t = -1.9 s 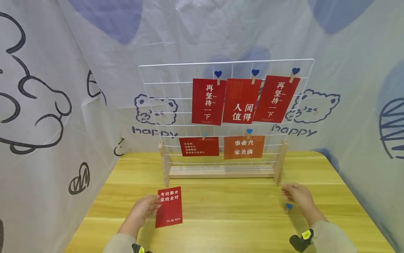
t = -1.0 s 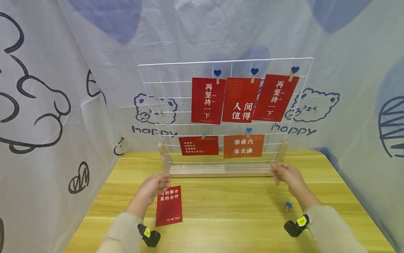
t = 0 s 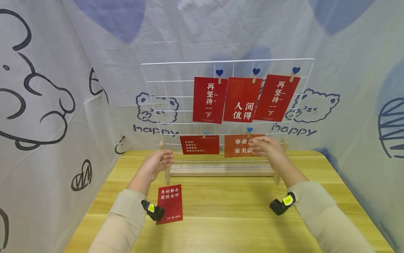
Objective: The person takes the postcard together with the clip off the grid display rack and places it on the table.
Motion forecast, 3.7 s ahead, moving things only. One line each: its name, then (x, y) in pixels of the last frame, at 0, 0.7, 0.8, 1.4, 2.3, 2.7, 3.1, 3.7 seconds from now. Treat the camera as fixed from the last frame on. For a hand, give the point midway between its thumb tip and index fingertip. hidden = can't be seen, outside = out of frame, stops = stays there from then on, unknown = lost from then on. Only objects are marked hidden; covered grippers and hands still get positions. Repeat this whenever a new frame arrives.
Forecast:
left hand: (171, 151) (176, 138) (176, 137) (181, 129) (188, 120) (189, 118) (191, 116) unknown
right hand: (248, 139) (240, 119) (238, 117) (233, 102) (227, 85) (226, 77) (222, 72) unknown

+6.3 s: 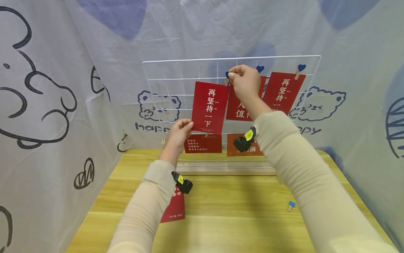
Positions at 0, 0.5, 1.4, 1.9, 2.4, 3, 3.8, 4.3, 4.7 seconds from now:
red postcard reading 再坚持一下: (210, 108) (210, 118) (216, 133) (217, 142) (217, 152) (214, 161) (211, 175) (207, 180) (205, 185)
wooden clip with dark blue heart: (227, 77) (226, 89) (237, 113) (245, 123) (245, 135) (248, 149) (258, 164) (264, 175) (276, 185)
left hand: (192, 122) (193, 132) (198, 145) (200, 153) (200, 161) (199, 170) (196, 183) (194, 189) (192, 193)
right hand: (227, 75) (227, 86) (236, 109) (243, 120) (244, 131) (247, 144) (254, 160) (262, 171) (272, 179)

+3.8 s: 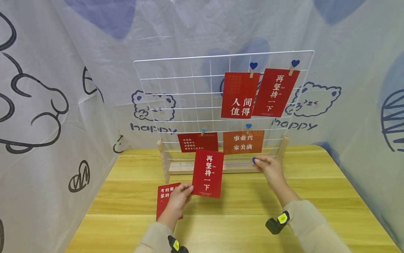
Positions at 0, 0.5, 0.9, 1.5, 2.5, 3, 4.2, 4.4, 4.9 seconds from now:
red postcard reading 再坚持一下: (208, 174) (204, 179) (202, 184) (200, 187) (200, 192) (199, 195) (199, 197) stops
wooden clip with dark blue heart: (254, 162) (261, 173) (273, 182) (282, 189) (295, 201) (298, 204) stops
left hand: (193, 182) (190, 188) (189, 193) (187, 196) (187, 200) (186, 202) (185, 204) stops
right hand: (251, 158) (259, 168) (270, 176) (278, 183) (290, 194) (291, 199) (291, 200) (292, 200) (296, 199)

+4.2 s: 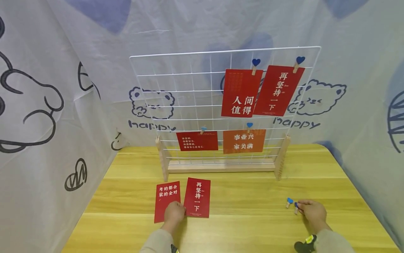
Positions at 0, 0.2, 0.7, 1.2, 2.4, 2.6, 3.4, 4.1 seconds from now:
left hand: (184, 204) (184, 205) (181, 205) (183, 201) (191, 174) (192, 170) (200, 150) (206, 134)
right hand: (292, 201) (293, 201) (297, 200) (295, 191) (280, 160) (278, 154) (267, 131) (267, 106)

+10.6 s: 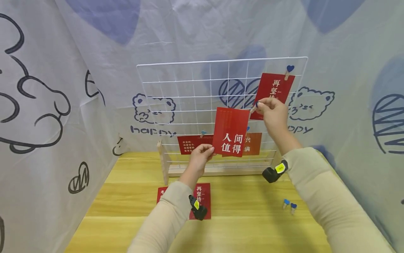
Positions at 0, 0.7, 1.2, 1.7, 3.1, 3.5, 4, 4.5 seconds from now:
red postcard reading 人间值得: (230, 132) (228, 151) (227, 163) (226, 173) (228, 191) (228, 193) (228, 197) (228, 200)
wooden clip with dark blue heart: (255, 108) (259, 132) (262, 146) (263, 158) (283, 189) (291, 197) (300, 205) (301, 211)
left hand: (212, 146) (210, 163) (210, 175) (210, 183) (212, 200) (212, 202) (214, 204) (214, 206)
right hand: (256, 104) (259, 128) (259, 142) (260, 153) (280, 183) (286, 190) (293, 199) (295, 205)

